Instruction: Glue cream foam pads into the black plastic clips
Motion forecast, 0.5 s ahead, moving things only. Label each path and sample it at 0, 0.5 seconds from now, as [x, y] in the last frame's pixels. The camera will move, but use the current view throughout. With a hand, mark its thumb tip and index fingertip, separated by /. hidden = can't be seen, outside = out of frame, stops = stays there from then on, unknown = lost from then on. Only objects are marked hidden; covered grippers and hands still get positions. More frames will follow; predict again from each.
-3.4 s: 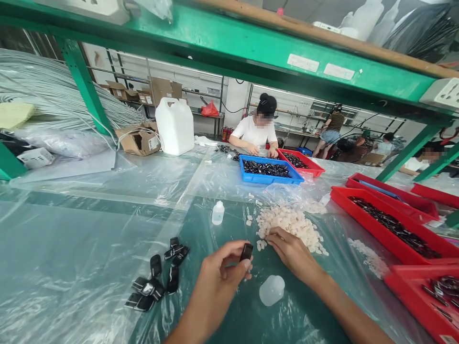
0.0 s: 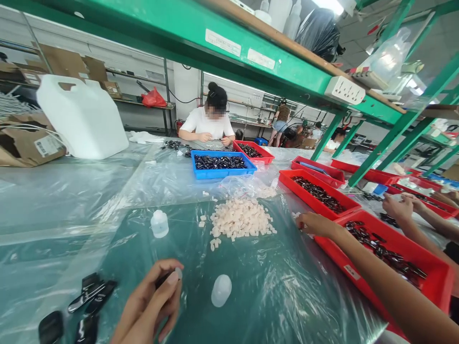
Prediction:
right hand: [295, 229]/[294, 224] [243, 264]/[242, 268]

